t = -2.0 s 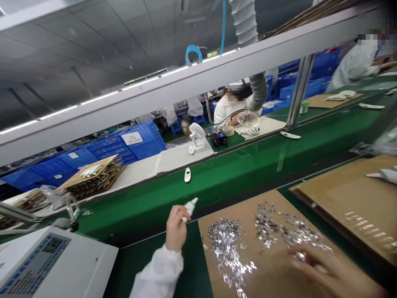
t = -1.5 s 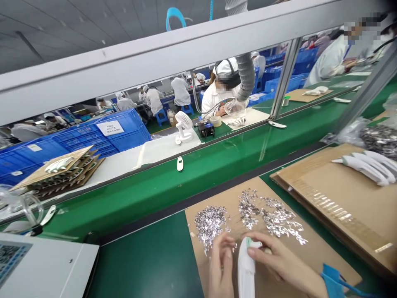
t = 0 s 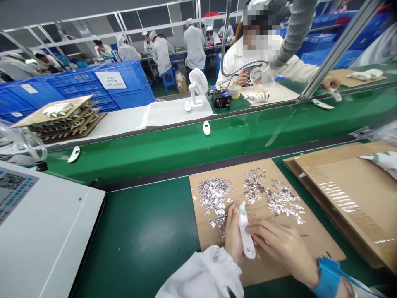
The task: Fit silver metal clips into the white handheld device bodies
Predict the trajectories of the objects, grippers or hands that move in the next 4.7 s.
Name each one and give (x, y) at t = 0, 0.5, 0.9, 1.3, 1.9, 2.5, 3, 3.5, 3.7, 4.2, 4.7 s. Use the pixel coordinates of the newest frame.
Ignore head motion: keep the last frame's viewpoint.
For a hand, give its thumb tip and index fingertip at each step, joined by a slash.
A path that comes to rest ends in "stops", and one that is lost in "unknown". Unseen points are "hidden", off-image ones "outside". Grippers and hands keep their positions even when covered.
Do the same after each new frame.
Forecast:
small screwdriver with cream handle: hidden hidden hidden hidden (242, 186) (259, 228) (268, 226) (268, 224) (266, 224) (265, 228) (262, 228)
right hand: (254, 232)/(247, 232) (254, 233)/(247, 235) (239, 191)/(236, 192) (236, 187)/(237, 191) (240, 187)/(237, 189) (246, 224)/(244, 231) (251, 222)/(250, 228) (305, 199)/(308, 234) (302, 201)/(305, 236) (296, 211)/(299, 246) (297, 214)/(298, 249)

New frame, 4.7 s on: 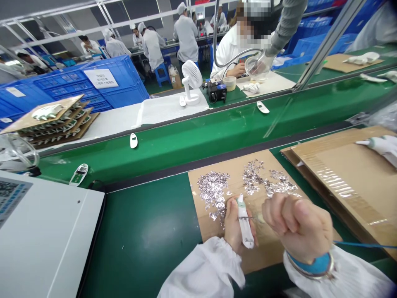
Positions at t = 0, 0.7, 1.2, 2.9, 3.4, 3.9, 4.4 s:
white handheld device body: (245, 223) (245, 223) (244, 222) hidden hidden hidden (384, 152)
white handheld device body: (79, 175) (79, 175) (79, 175) (79, 175) (134, 158) (278, 221) (253, 232)
small screwdriver with cream handle: (260, 219) (257, 218) (256, 218) hidden hidden (292, 211) (265, 193)
left hand: (234, 199)/(241, 199) (234, 199)/(240, 200) (232, 199)/(238, 196) (168, 167)/(166, 159) (140, 162)/(142, 161) (252, 224)/(259, 226) (239, 202)/(239, 194)
right hand: (294, 203)/(295, 237) (299, 211)/(299, 247) (284, 209)/(286, 241) unknown

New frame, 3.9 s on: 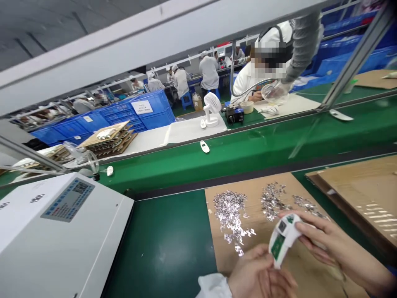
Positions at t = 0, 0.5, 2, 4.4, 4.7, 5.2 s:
white handheld device body: (282, 238) (263, 251) (260, 251) (249, 253) (254, 248) (251, 245)
small screwdriver with cream handle: (319, 245) (289, 221) (272, 213) (282, 247) (280, 244) (274, 246)
left hand: (271, 251)/(280, 257) (257, 226)/(258, 218) (256, 226)/(259, 222) (254, 229)/(261, 227) (253, 227)/(258, 223) (254, 226)/(259, 225)
right hand: (290, 221)/(278, 216) (276, 215)/(272, 216) (262, 210)/(257, 211) (327, 223)/(327, 259) (313, 219)/(320, 256) (314, 238)/(320, 277)

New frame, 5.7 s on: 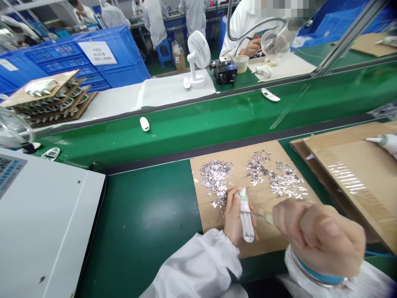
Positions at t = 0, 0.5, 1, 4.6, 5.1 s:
white handheld device body: (246, 216) (245, 214) (246, 215) hidden (382, 151)
white handheld device body: (51, 155) (51, 155) (51, 155) (108, 131) (271, 142)
small screwdriver with cream handle: (267, 217) (276, 219) (263, 218) hidden (306, 183)
left hand: (240, 192)/(243, 190) (238, 192)/(242, 190) (238, 192)/(243, 190) (114, 135)/(107, 136) (213, 166)/(217, 166)
right hand: (318, 220)/(312, 255) (340, 221)/(331, 257) (314, 223)/(308, 257) unknown

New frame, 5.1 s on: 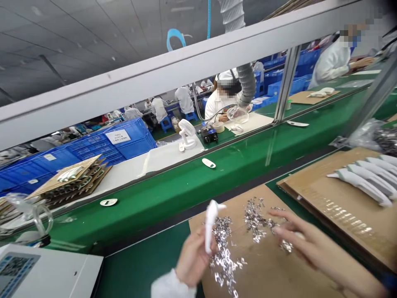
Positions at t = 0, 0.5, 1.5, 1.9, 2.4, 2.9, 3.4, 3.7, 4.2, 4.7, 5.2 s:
white handheld device body: (211, 223) (258, 276) (272, 296) (270, 295) outside outside outside outside outside outside outside
small screwdriver with cream handle: (298, 236) (279, 238) (296, 288) (294, 293) (290, 264) hidden hidden hidden (271, 243) (303, 282) outside
left hand: (209, 228)/(213, 227) (254, 255)/(261, 251) (249, 253)/(269, 265) (251, 253)/(264, 264) (259, 270)/(275, 285) (261, 287)/outside (259, 283)/(276, 297) (256, 281)/(274, 294) (251, 273)/(274, 278) (248, 265)/(267, 270) (250, 266)/(273, 278)
right hand: (277, 227)/(269, 215) (259, 231)/(260, 238) (275, 284)/(270, 284) (274, 290)/(269, 294) (269, 258)/(265, 258) (250, 259)/(250, 265) (249, 259)/(247, 262) (245, 259)/(243, 264) (256, 241)/(255, 243) (278, 279)/(280, 280) (263, 296)/outside

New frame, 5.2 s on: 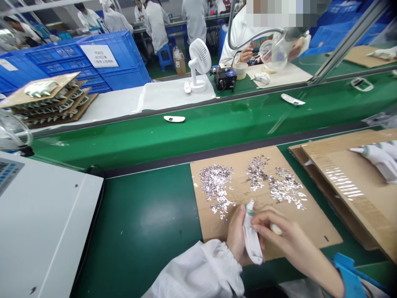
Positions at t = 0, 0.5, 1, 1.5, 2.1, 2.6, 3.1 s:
small screwdriver with cream handle: (275, 228) (272, 229) (303, 230) (284, 224) (279, 229) (281, 229) (293, 235)
right hand: (255, 224)/(253, 231) (250, 223)/(250, 231) (383, 211)/(371, 249) (348, 208)/(345, 244) (330, 221)/(327, 259) (344, 223)/(337, 259) (354, 212)/(348, 251)

